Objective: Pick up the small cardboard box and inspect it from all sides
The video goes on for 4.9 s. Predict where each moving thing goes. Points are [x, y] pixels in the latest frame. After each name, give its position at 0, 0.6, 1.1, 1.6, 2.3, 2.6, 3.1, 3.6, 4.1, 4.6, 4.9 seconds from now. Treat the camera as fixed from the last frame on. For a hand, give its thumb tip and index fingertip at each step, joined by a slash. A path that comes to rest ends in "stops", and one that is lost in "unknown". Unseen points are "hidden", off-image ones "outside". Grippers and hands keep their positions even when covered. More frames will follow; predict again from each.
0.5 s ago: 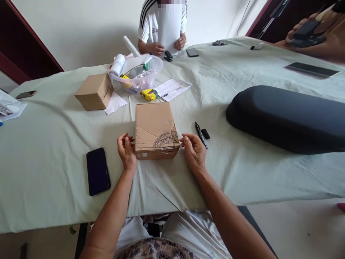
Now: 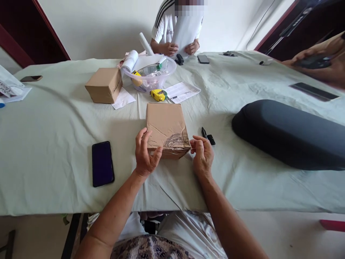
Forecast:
brown cardboard box with black scribbles on one corner: [167, 130] [167, 132] [165, 127] [161, 126] [153, 122] [160, 123] [167, 127] [167, 132] [163, 132] [160, 130] [153, 125]
left hand: [160, 147]/[151, 132] [162, 148]/[151, 133] [165, 148]/[154, 138] [158, 144]/[149, 136] [141, 137]/[134, 132] [136, 137]/[134, 132] [147, 144]/[132, 124] [169, 157]/[138, 130] [165, 155]/[136, 129] [153, 153]/[132, 127] [135, 146]/[132, 125]
right hand: [198, 140]/[192, 138] [198, 139]/[195, 131] [169, 147]/[180, 137] [182, 144]/[179, 133] [175, 143]/[173, 134] [182, 149]/[179, 133] [182, 153]/[194, 133] [173, 155]/[183, 136] [181, 150]/[181, 141] [192, 150]/[185, 141] [187, 139]/[185, 137]

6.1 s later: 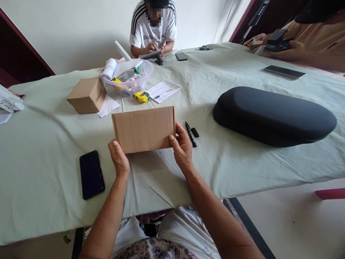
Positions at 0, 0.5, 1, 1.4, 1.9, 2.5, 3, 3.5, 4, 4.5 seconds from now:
brown cardboard box with black scribbles on one corner: [144, 129] [145, 127] [147, 128] [145, 128] [138, 132] [144, 129] [145, 128] [144, 125] [137, 127] [150, 130]
left hand: [114, 143]/[119, 143] [136, 142]/[116, 136] [149, 147]/[117, 135] [142, 144]/[113, 134] [130, 142]/[125, 132] [150, 151]/[140, 135] [135, 146]/[136, 135] [128, 141]/[130, 134] [128, 147]/[126, 140] [151, 157]/[142, 152]
right hand: [170, 135]/[173, 122] [158, 145]/[171, 123] [154, 146]/[174, 125] [161, 142]/[170, 128] [156, 150]/[155, 143] [155, 147]/[153, 144] [171, 133]/[170, 135] [165, 137]/[167, 130] [148, 154]/[152, 150] [156, 158]/[167, 136]

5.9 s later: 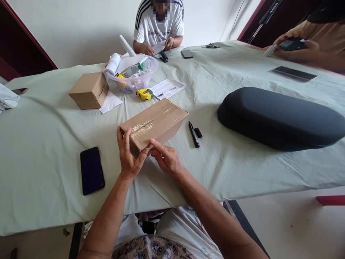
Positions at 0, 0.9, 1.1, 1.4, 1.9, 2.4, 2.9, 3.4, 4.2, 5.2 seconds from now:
brown cardboard box with black scribbles on one corner: [154, 125] [149, 128] [137, 130] [134, 128] [149, 126] [151, 127] [151, 128] [151, 128] [153, 126] [148, 136]
left hand: [148, 148]/[129, 128] [124, 141]/[116, 123] [118, 136]/[104, 123] [129, 144]/[118, 125] [140, 150]/[138, 131] [143, 151]/[141, 134] [142, 151]/[140, 134] [144, 150]/[141, 134] [151, 150]/[142, 135] [153, 155]/[153, 150]
right hand: [156, 151]/[151, 138] [180, 132]/[179, 136] [162, 147]/[165, 151] [149, 162]/[143, 157] [180, 144]/[175, 140] [172, 142]/[169, 133] [174, 141]/[169, 133] [174, 142]/[168, 134] [156, 147]/[170, 136] [181, 131]/[179, 126]

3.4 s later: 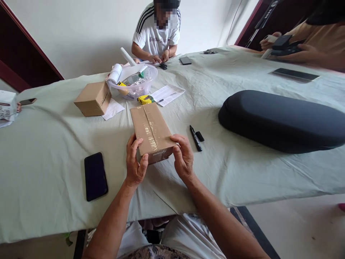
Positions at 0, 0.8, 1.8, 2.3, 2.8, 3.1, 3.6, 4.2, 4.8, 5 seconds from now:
brown cardboard box with black scribbles on one corner: [152, 133] [154, 132] [149, 141] [147, 135] [152, 135] [152, 136] [152, 138] [141, 136] [150, 131] [149, 131]
left hand: [146, 155]/[142, 140] [153, 154]/[144, 141] [155, 160]/[154, 155] [161, 159]/[158, 146] [160, 156]/[160, 146] [135, 147]/[130, 144] [155, 152]/[133, 145] [138, 148]/[131, 135] [147, 155]/[145, 139] [138, 153]/[138, 140]
right hand: [175, 146]/[169, 139] [157, 152]/[171, 140] [182, 136]/[180, 131] [179, 146]/[177, 130] [175, 142]/[179, 127] [175, 141]/[179, 127] [165, 147]/[181, 130] [180, 154]/[176, 134] [176, 142]/[178, 136] [171, 144]/[167, 144]

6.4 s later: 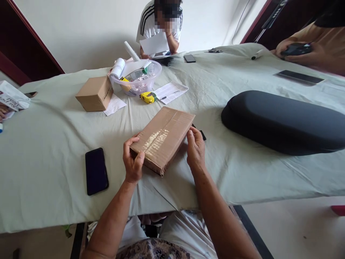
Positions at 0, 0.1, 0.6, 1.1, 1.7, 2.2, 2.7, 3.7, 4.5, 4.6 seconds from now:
brown cardboard box with black scribbles on one corner: [162, 140] [159, 139] [159, 139] [158, 129] [161, 131] [158, 132] [155, 132] [151, 129] [166, 121] [156, 121]
left hand: [141, 152]/[137, 140] [134, 149]/[132, 139] [120, 139]/[119, 132] [131, 142]/[131, 128] [150, 145]/[137, 131] [151, 145]/[137, 135] [147, 144]/[136, 135] [138, 141]/[130, 137] [138, 142]/[139, 137] [134, 140]/[140, 135]
right hand: [189, 129]/[186, 128] [186, 130]/[183, 129] [192, 128]/[192, 137] [194, 129]/[191, 136] [174, 139]/[190, 129] [174, 139]/[185, 127] [183, 137]/[182, 129] [182, 135]/[178, 131] [176, 142]/[177, 128] [166, 145]/[167, 130]

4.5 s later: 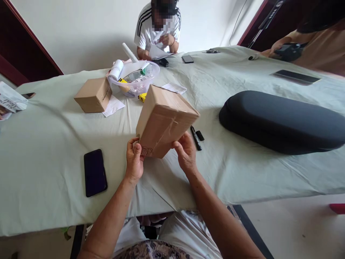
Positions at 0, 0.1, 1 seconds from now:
brown cardboard box with black scribbles on one corner: [164, 122] [155, 122] [148, 121]
left hand: [136, 143]/[138, 138] [133, 141]/[139, 136] [151, 145]/[155, 146]
right hand: [174, 143]/[176, 128] [164, 145]/[166, 131] [174, 139]/[174, 129]

